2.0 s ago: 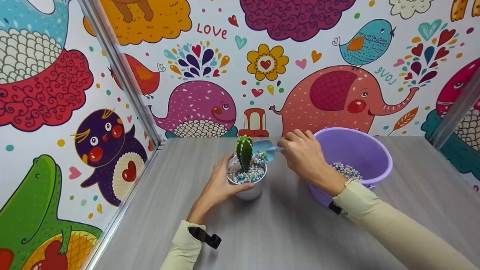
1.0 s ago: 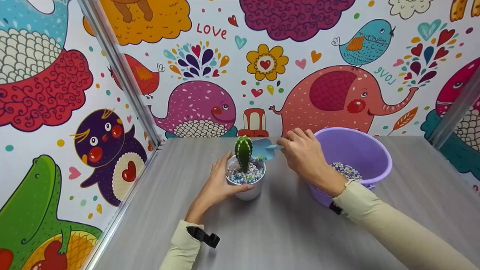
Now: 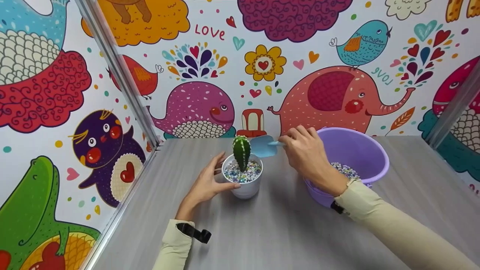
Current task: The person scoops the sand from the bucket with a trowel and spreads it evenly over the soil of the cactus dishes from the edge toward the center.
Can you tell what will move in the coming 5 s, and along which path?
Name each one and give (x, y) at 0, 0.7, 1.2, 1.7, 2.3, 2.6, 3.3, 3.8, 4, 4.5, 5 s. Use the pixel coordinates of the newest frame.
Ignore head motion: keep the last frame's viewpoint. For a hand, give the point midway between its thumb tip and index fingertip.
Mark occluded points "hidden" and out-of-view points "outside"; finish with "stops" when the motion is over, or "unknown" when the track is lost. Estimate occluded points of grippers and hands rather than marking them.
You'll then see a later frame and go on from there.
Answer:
light blue trowel: (268, 146) (291, 133) (327, 129) (349, 141) (344, 157) (343, 163) (334, 168) (331, 166) (332, 165) (340, 155) (340, 151)
left hand: (231, 171) (223, 153) (255, 155) (310, 170) (317, 163) (317, 163) (316, 163) (315, 163) (315, 163) (316, 163) (311, 162)
right hand: (281, 146) (306, 143) (345, 140) (368, 151) (356, 155) (353, 156) (348, 172) (345, 170) (347, 168) (358, 163) (359, 160)

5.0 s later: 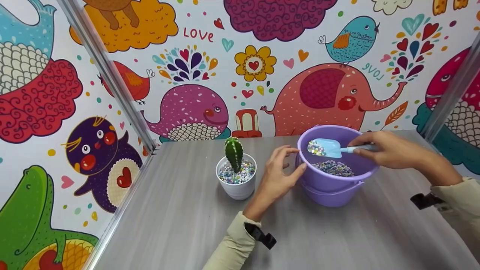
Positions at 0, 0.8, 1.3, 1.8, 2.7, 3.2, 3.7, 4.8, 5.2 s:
light blue trowel: (331, 149) (313, 149) (300, 148) (285, 150) (273, 148) (268, 154) (267, 153) (265, 152) (263, 154)
left hand: (303, 161) (273, 150) (240, 144) (232, 156) (235, 168) (236, 169) (237, 171) stops
right hand: (350, 157) (332, 156) (318, 156) (303, 157) (288, 153) (284, 156) (282, 156) (281, 154) (276, 157)

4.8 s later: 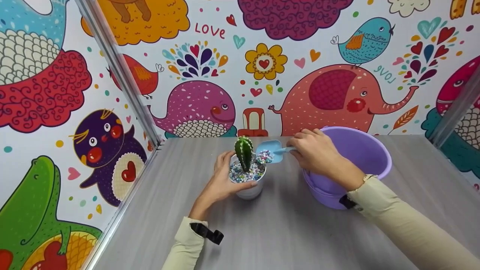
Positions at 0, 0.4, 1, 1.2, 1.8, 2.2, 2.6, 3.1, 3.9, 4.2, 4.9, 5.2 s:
light blue trowel: (274, 151) (271, 153) (271, 151) (270, 151) (269, 148) (268, 149) (267, 149) (265, 148) (266, 149) (267, 149) (293, 132) (316, 131)
left hand: (245, 170) (247, 170) (245, 170) (243, 170) (247, 171) (244, 171) (243, 171) (245, 170) (235, 169) (235, 168) (229, 145) (250, 150)
right hand: (290, 154) (285, 156) (285, 154) (284, 154) (283, 150) (283, 152) (280, 151) (278, 152) (278, 153) (280, 152) (311, 142) (333, 143)

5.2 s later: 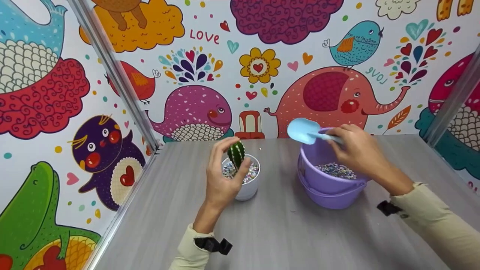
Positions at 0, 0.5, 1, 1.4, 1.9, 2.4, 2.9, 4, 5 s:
light blue trowel: (310, 132) (335, 146) (334, 157) (336, 165) (330, 169) (327, 166) (330, 160) (320, 148) (274, 152)
left hand: (244, 152) (287, 167) (312, 166) (313, 167) (313, 167) (313, 167) (311, 164) (237, 144) (236, 168)
right hand: (326, 143) (352, 153) (349, 159) (350, 165) (343, 171) (341, 169) (346, 166) (338, 157) (290, 158)

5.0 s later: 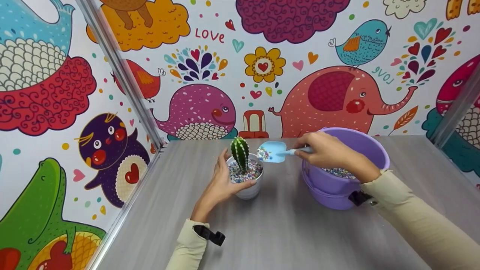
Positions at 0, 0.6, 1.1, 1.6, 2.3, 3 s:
light blue trowel: (278, 151) (268, 155) (269, 151) (267, 151) (265, 151) (278, 142)
right hand: (294, 158) (280, 159) (283, 155) (281, 154) (279, 153) (293, 149)

